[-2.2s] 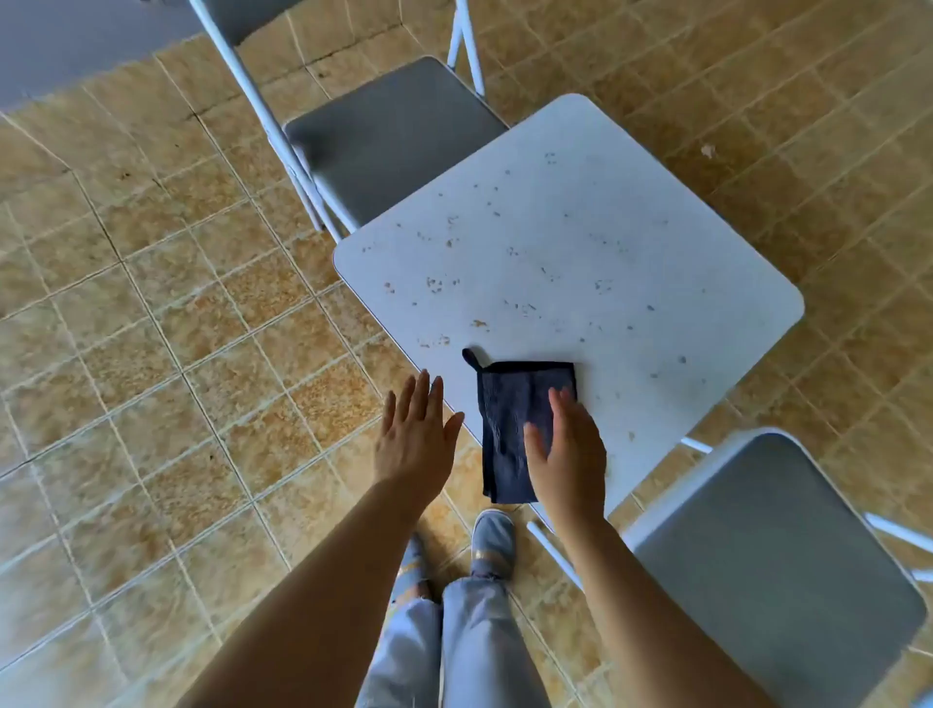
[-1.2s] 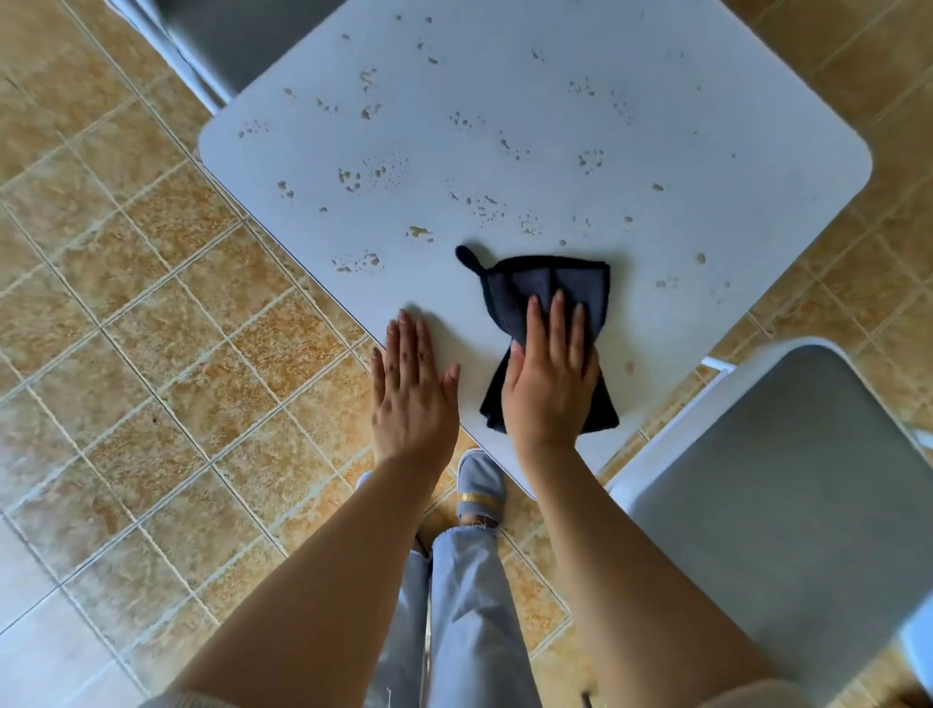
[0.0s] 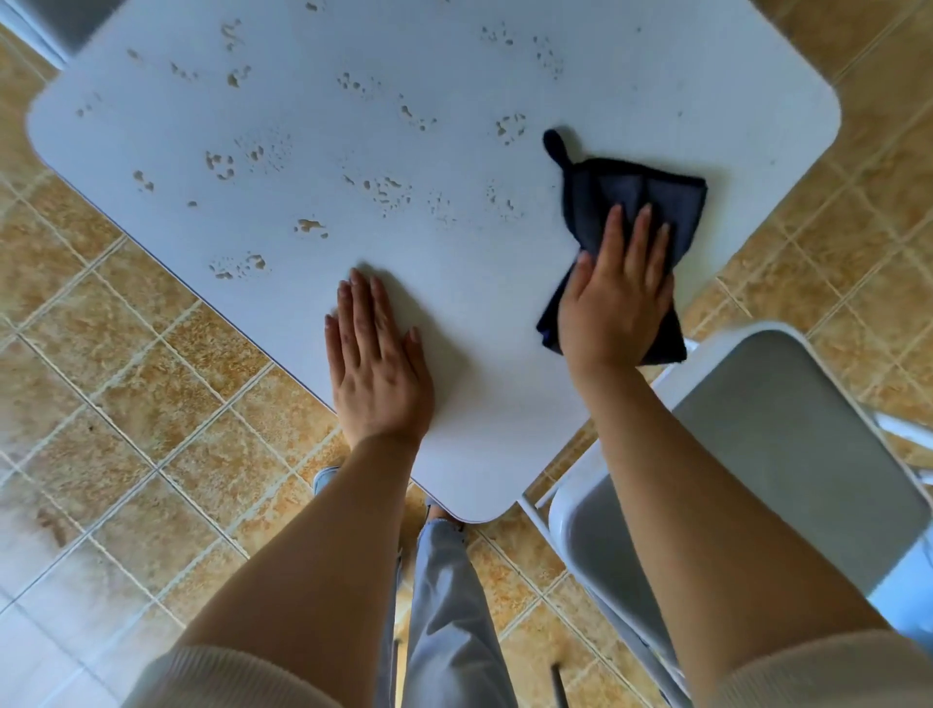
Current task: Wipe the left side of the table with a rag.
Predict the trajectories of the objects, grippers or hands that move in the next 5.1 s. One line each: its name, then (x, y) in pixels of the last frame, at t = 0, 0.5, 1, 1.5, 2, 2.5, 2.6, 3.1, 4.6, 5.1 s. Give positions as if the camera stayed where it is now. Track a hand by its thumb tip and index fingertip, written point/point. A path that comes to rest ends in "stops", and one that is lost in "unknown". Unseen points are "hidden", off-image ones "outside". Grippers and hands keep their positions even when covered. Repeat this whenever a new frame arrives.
dark gray rag with loop: (624, 255) (614, 301) (533, 310) (528, 251) (632, 233) (698, 223) (704, 163) (662, 232) (665, 90) (661, 32)
left hand: (399, 328)/(358, 283) (399, 327)/(358, 282) (397, 328)/(356, 283) (397, 329)/(357, 285) (451, 295)/(415, 245) (483, 272)/(450, 220) stops
right hand: (590, 254)/(621, 217) (587, 295)/(609, 254) (502, 323)/(513, 275) (496, 268)/(516, 222) (598, 236)/(623, 198) (669, 217)/(691, 177) (668, 163)/(694, 124) (641, 241)/(652, 196) (633, 103)/(637, 59) (617, 54)/(631, 4)

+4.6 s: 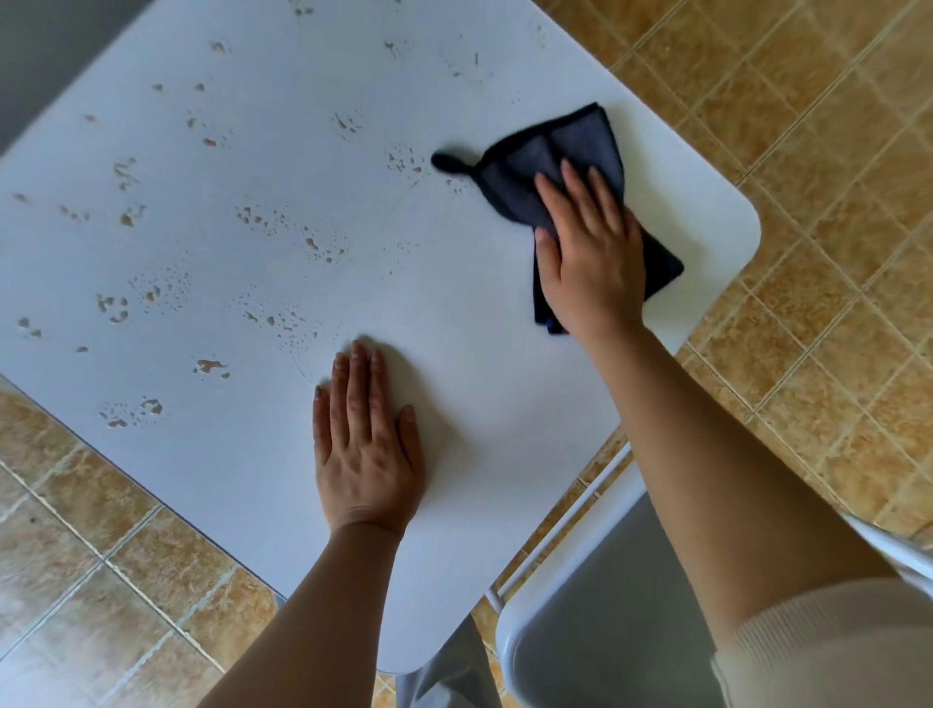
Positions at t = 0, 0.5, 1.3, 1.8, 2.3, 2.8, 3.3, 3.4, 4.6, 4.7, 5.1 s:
dark gray rag with loop: (576, 216) (570, 159) (401, 330) (482, 359) (348, 369) (327, 264) (290, 392) (316, 374) (236, 415) (290, 407) (212, 337)
left hand: (395, 407)/(358, 354) (395, 406)/(358, 355) (251, 481)/(200, 441) (253, 475)/(201, 435) (250, 477)/(199, 438) (252, 478)/(204, 439) (234, 521)/(184, 479) (229, 536)/(180, 493) (160, 509)/(101, 469) stops
right hand: (547, 225)/(550, 181) (529, 176)/(541, 126) (364, 352)/(368, 300) (450, 361)/(468, 316) (332, 393)/(327, 341) (293, 287)/(299, 232) (273, 412)/(255, 365) (291, 394)/(278, 343) (219, 440)/(202, 390) (270, 421)/(264, 369) (189, 370)/(182, 314)

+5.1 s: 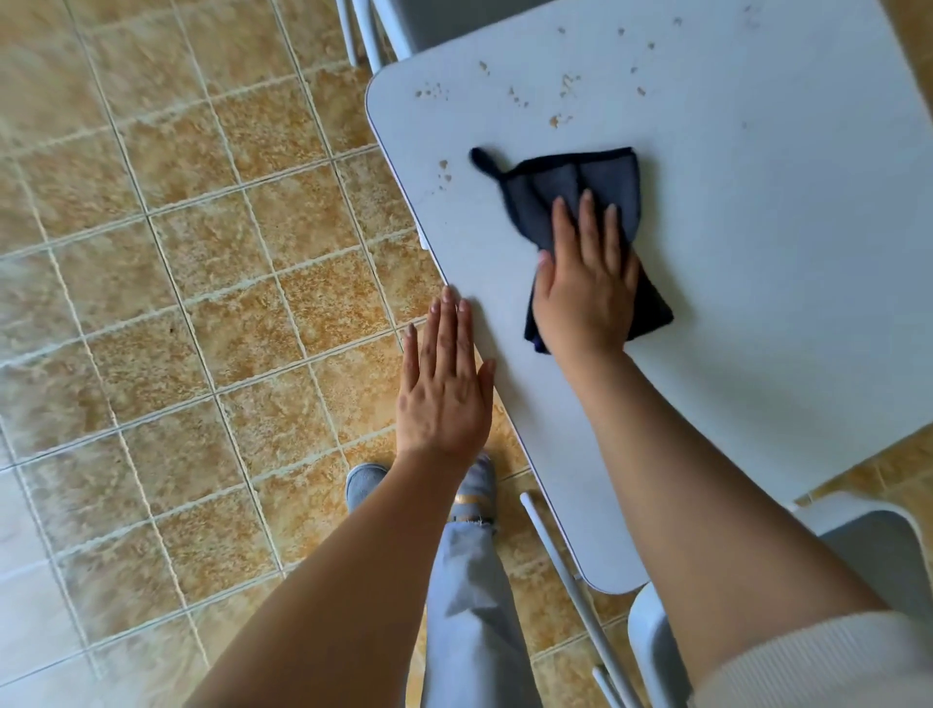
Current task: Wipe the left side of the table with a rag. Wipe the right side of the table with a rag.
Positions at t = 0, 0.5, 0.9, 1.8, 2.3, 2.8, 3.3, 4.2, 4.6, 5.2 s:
dark gray rag with loop: (583, 244) (660, 203) (521, 170) (469, 144) (564, 304) (530, 276) (633, 216) (565, 90) (510, 221) (696, 282)
left hand: (481, 356)/(450, 303) (479, 354)/(452, 300) (481, 352)/(451, 299) (484, 353)/(453, 298) (477, 359)/(449, 322) (453, 221)/(421, 172) (467, 200)/(439, 151) (468, 202)/(437, 152) (445, 194)/(412, 146) (581, 229)/(573, 179)
right hand: (548, 261)/(564, 215) (628, 206)/(655, 164) (495, 191)/(492, 143) (449, 175)/(434, 126) (544, 327)/(529, 280) (504, 313)/(504, 258) (600, 220)/(623, 177) (527, 107)/(538, 63) (476, 256)/(483, 208) (656, 274)/(688, 242)

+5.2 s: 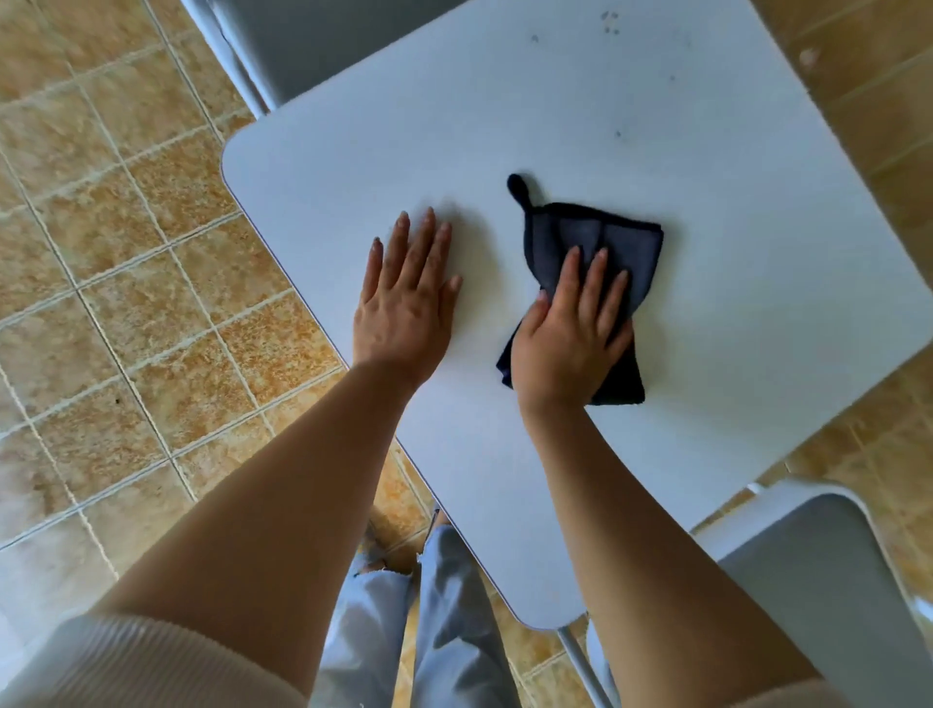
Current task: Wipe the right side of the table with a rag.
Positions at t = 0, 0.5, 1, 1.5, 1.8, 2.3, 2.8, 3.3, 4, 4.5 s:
dark gray rag with loop: (585, 301) (681, 365) (642, 189) (722, 201) (648, 171) (795, 166) (682, 165) (710, 38) (709, 3) (593, 10)
left hand: (451, 269)/(438, 218) (507, 209)/(489, 157) (500, 210)/(485, 158) (505, 201)/(484, 154) (515, 136)/(498, 81) stops
right hand: (544, 298)/(572, 260) (652, 364)/(677, 326) (607, 202)/(625, 160) (690, 193)/(719, 161) (618, 180)/(640, 138) (769, 149)/(806, 124) (663, 170)/(678, 131) (678, 34)/outside outside (562, 24)/outside

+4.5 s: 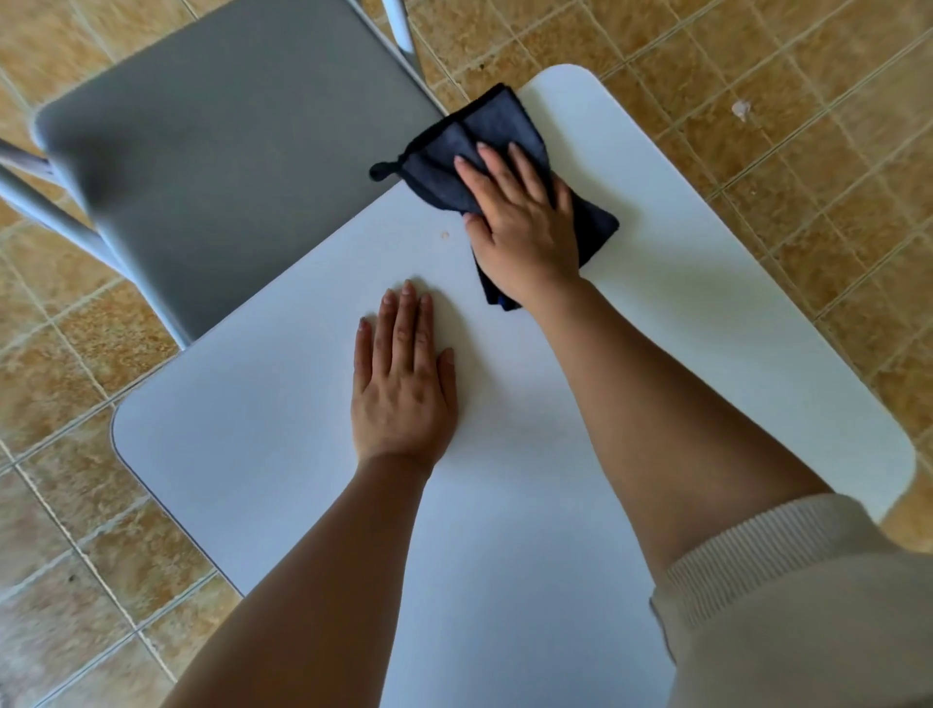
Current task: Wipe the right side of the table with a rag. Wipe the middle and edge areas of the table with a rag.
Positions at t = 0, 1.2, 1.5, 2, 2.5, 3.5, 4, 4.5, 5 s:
dark gray rag with loop: (506, 196) (520, 269) (485, 360) (639, 353) (556, 470) (693, 535) (684, 512) (851, 460) (684, 364)
left hand: (436, 347)/(407, 296) (349, 399)/(321, 348) (347, 399)/(318, 348) (347, 397)/(319, 347) (348, 399)/(320, 347) (545, 428)/(527, 371) stops
right hand: (475, 215)/(467, 164) (479, 272)/(498, 232) (453, 377)/(463, 328) (600, 343)/(634, 304) (533, 481)/(542, 431) (667, 516)/(696, 478) (650, 509)/(675, 466) (821, 433)/(860, 411) (645, 368)/(661, 330)

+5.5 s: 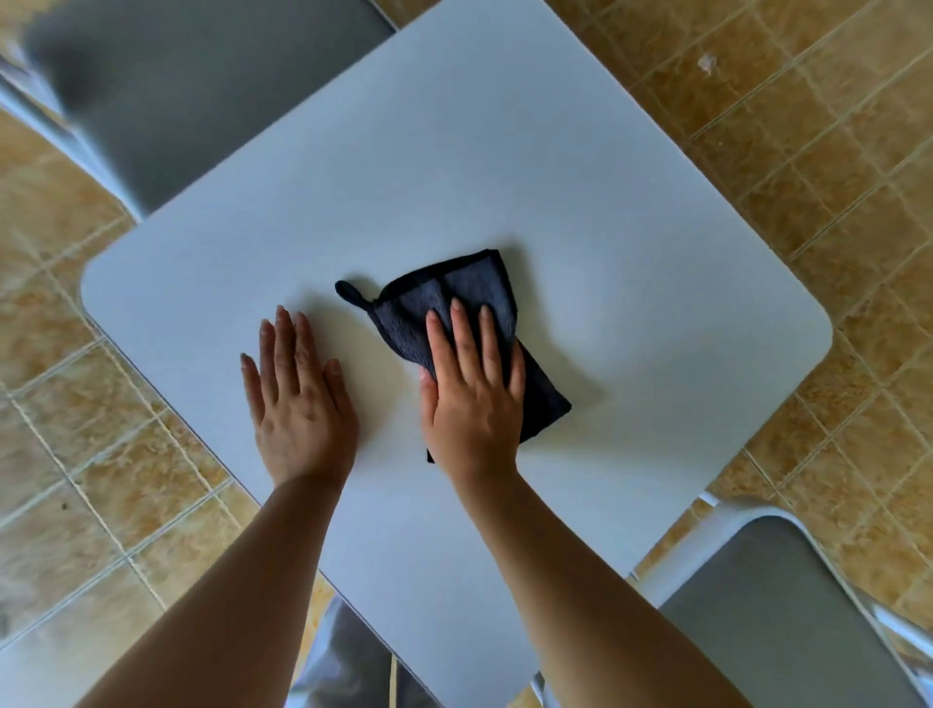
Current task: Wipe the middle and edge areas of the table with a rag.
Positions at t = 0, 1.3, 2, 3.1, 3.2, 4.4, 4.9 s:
dark gray rag with loop: (466, 350) (397, 272) (349, 203) (424, 538) (466, 531) (491, 494) (603, 407)
left hand: (320, 365)/(285, 322) (267, 427)/(221, 388) (270, 428)/(224, 386) (264, 550)/(219, 503) (284, 548)/(239, 498) (374, 465)/(336, 420) (396, 455)/(358, 412)
right hand: (431, 372)/(442, 324) (359, 283)/(369, 236) (304, 217)/(307, 167) (395, 555)/(386, 505) (435, 535)/(438, 483) (461, 513)/(477, 463) (564, 406)/(590, 366)

